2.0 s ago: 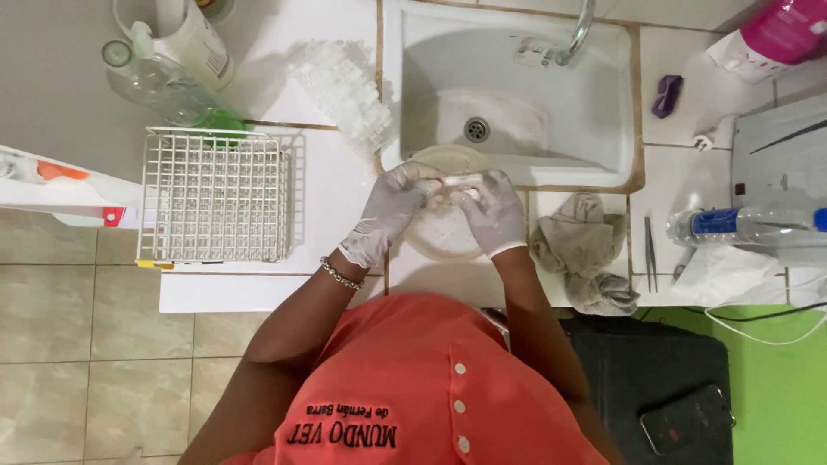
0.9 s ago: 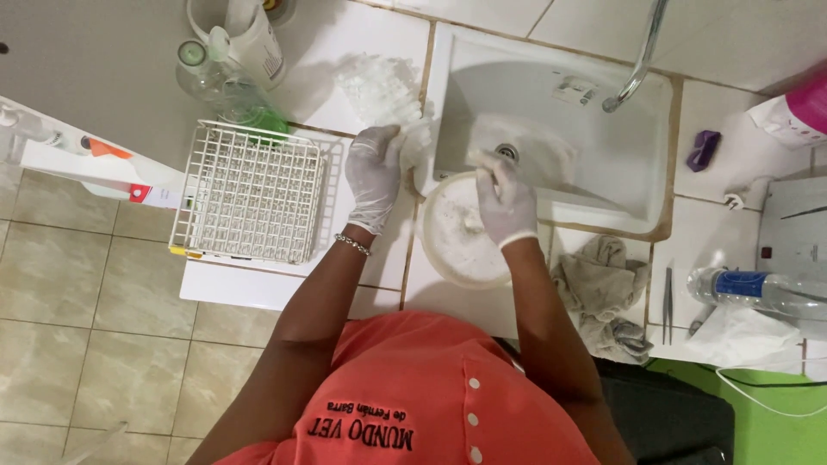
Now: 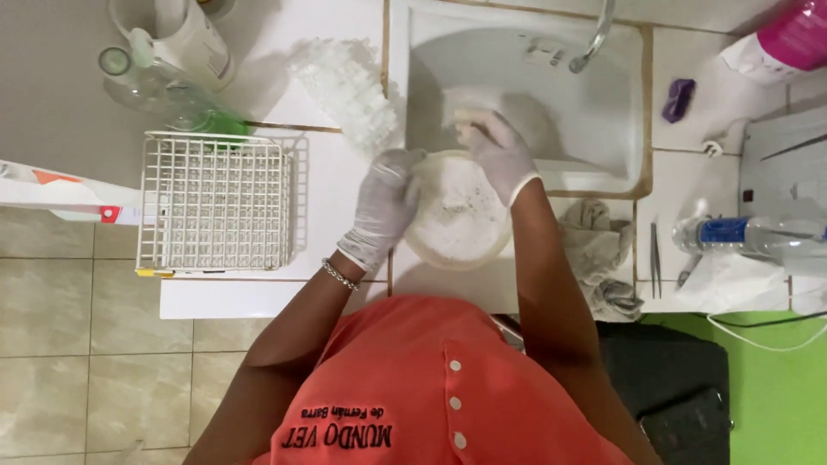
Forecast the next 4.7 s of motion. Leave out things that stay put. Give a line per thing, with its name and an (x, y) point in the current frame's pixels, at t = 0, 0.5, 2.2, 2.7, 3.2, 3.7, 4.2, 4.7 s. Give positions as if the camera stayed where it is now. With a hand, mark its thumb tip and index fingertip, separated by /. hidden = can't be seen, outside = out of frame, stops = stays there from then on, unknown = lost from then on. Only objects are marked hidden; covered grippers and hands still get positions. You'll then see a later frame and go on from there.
thin test tube brush with dark tip: hidden hidden (490, 170) (463, 160) (469, 165) (459, 170) (463, 170) (476, 171)
left hand: (412, 173)/(414, 158) (452, 195)/(452, 191) (432, 163)/(429, 141) (446, 172)/(440, 161) (419, 165)/(422, 151) (456, 175)/(441, 163) (449, 170)/(438, 153) (444, 167)/(432, 152)
right hand: (460, 132)/(458, 116) (465, 221)/(473, 212) (526, 186)/(512, 171) (490, 189)/(483, 173) (512, 182)/(507, 175) (499, 181)/(493, 175) (495, 179)/(502, 186) (517, 187)/(516, 183)

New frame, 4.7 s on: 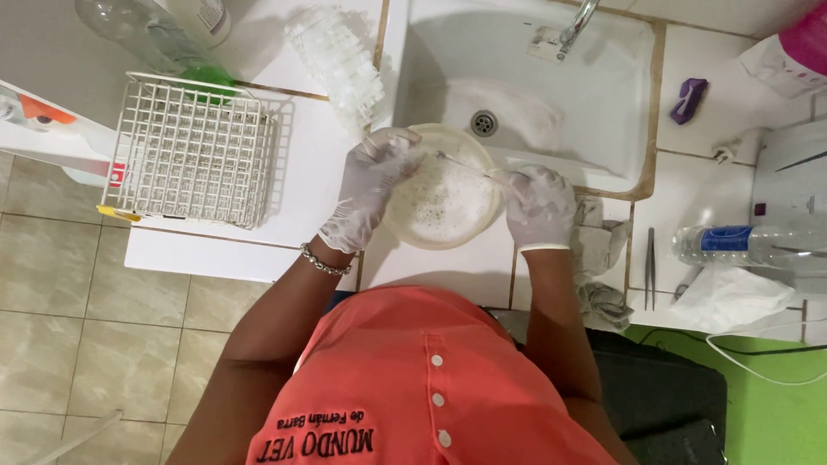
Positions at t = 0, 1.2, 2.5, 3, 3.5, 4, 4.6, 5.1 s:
clear test tube: (421, 150) (422, 164) (434, 162) (442, 181) (389, 118) (353, 58) hidden hidden
small white cleaning cloth: hidden (438, 159) (461, 151) (464, 178) (424, 100) (409, 205) stops
left hand: (429, 153)/(419, 137) (409, 163)/(413, 157) (435, 175)/(434, 173) (435, 196)/(434, 180) (380, 143)/(357, 118) (368, 122)/(299, 96) (376, 122)/(298, 92) (367, 124)/(290, 96)
right hand: (508, 187)/(508, 184) (420, 169)/(432, 145) (454, 161)/(435, 159) (444, 188)/(464, 189) (416, 119)/(414, 108) (358, 73)/(351, 60) (371, 53)/(366, 53) (377, 53)/(370, 59)

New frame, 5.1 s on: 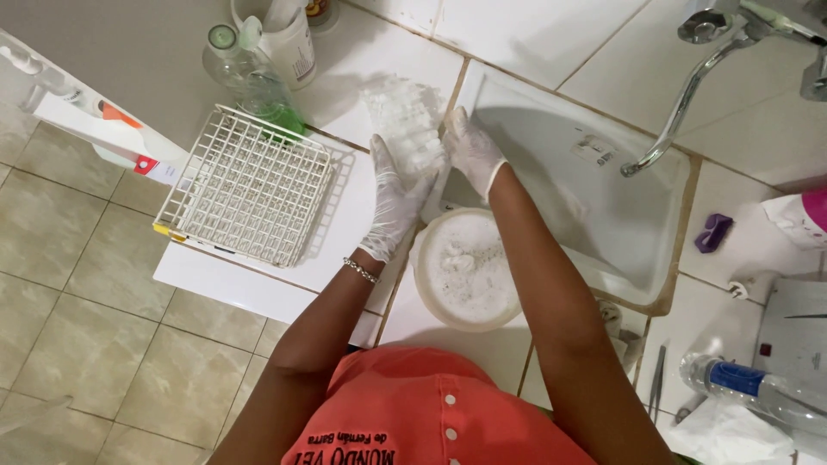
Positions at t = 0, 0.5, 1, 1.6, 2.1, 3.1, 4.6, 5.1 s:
left hand: (436, 175)/(370, 134) (477, 226)/(491, 200) (477, 245)/(475, 235) (426, 218)/(441, 169) (419, 222)/(419, 162) (415, 196)/(409, 186) (411, 212)/(401, 190) (403, 210)/(393, 178)
right hand: (458, 113)/(444, 114) (463, 284)/(478, 266) (486, 286)/(490, 281) (453, 202)/(453, 194) (447, 204)/(451, 189) (449, 178)/(450, 180) (447, 186)/(450, 180) (446, 188)/(447, 192)

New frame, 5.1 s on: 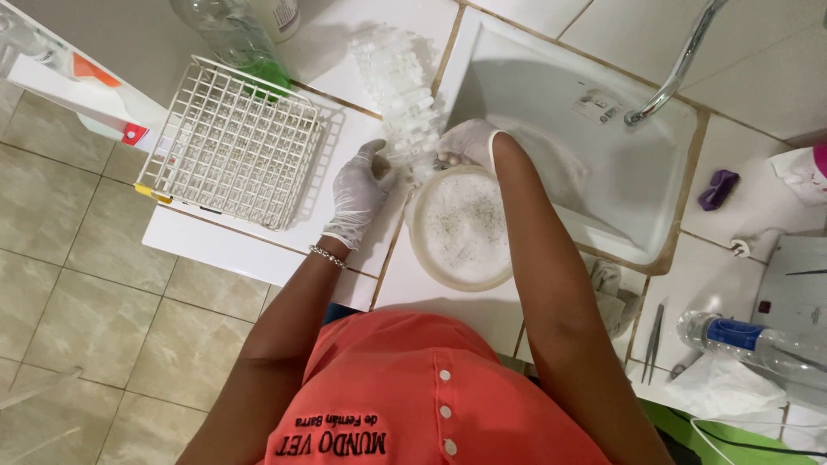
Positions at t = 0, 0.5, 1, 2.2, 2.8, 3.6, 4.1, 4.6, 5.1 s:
thin test tube brush with dark tip: hidden hidden hidden hidden hidden hidden hidden (527, 211) (527, 241)
left hand: (393, 175)/(383, 143) (396, 175)/(384, 143) (386, 163)/(386, 151) (429, 180)/(420, 173) (472, 220)/(465, 219) (493, 234)/(483, 226) (487, 202)/(480, 206) (470, 204)/(474, 192) (479, 194)/(488, 187)
right hand: (438, 153)/(439, 157) (434, 150)/(439, 146) (437, 151)/(439, 147) (491, 170)/(503, 167) (477, 242)/(485, 235) (524, 201)/(518, 208) (511, 192)/(527, 193) (551, 212)/(549, 214) (550, 269)/(546, 262)

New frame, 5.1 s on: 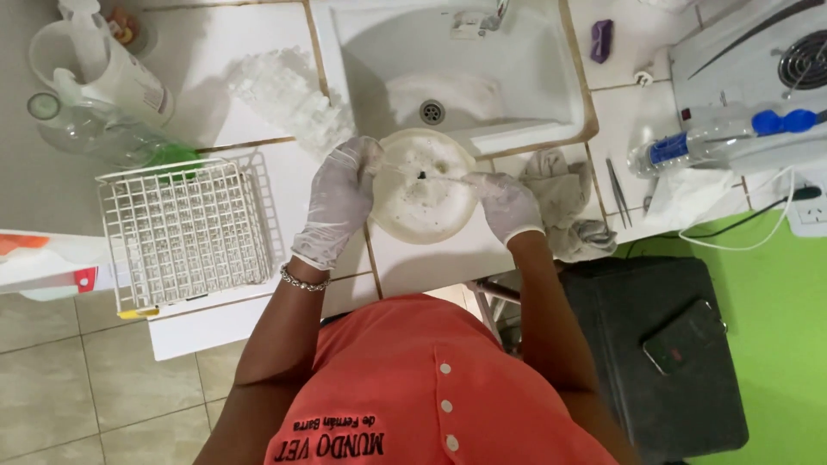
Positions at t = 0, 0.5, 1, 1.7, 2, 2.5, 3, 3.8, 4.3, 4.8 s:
clear test tube: (393, 167) (401, 164) (404, 163) (422, 164) (434, 167) (436, 173) (418, 169) (400, 163) (356, 146) (396, 155)
thin test tube brush with dark tip: (450, 180) (448, 178) (455, 177) (451, 172) (450, 168) (449, 173) (461, 176) (451, 207) hidden hidden
left hand: (376, 165)/(381, 155) (384, 155)/(392, 150) (383, 154)/(389, 147) (406, 161)/(411, 155) (410, 167)/(417, 160) (417, 175)/(426, 167) (413, 167)/(418, 165) (394, 170)/(392, 157) (350, 160)/(338, 153) (388, 175)/(380, 168)
right hand: (481, 192)/(476, 188) (468, 197)/(470, 194) (482, 194)/(477, 189) (468, 183)/(471, 183) (481, 178)/(482, 177) (475, 182)/(478, 175) (489, 181)/(491, 179) (471, 207)/(480, 206) (468, 209)/(484, 196) (442, 193)/(447, 191)

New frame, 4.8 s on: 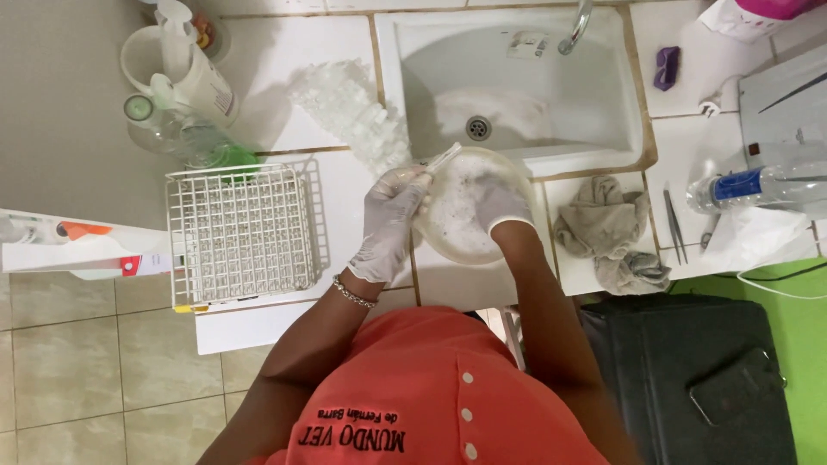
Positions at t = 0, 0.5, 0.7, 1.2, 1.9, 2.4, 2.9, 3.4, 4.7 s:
clear test tube: (441, 159) (467, 173) (453, 191) (456, 189) (482, 193) (477, 187) (475, 189) (478, 190) (381, 121)
small white cleaning cloth: hidden (465, 186) (473, 186) (495, 173) (494, 183) (495, 183) (498, 178) (529, 167) hidden
left hand: (432, 177)/(424, 170) (456, 197)/(449, 187) (464, 195)/(461, 184) (471, 190)/(461, 187) (480, 198)/(474, 195) (475, 197)/(479, 198) (477, 191)/(479, 188) (472, 196)/(481, 196) (382, 140)/(379, 126)
right hand: (477, 200)/(482, 199) (466, 182)/(483, 173) (460, 188)/(470, 185) (494, 169)/(495, 169) (495, 190)/(501, 155) (481, 184)/(484, 170) (499, 174)/(505, 167) (521, 164)/(527, 166) (471, 205)/(480, 201)

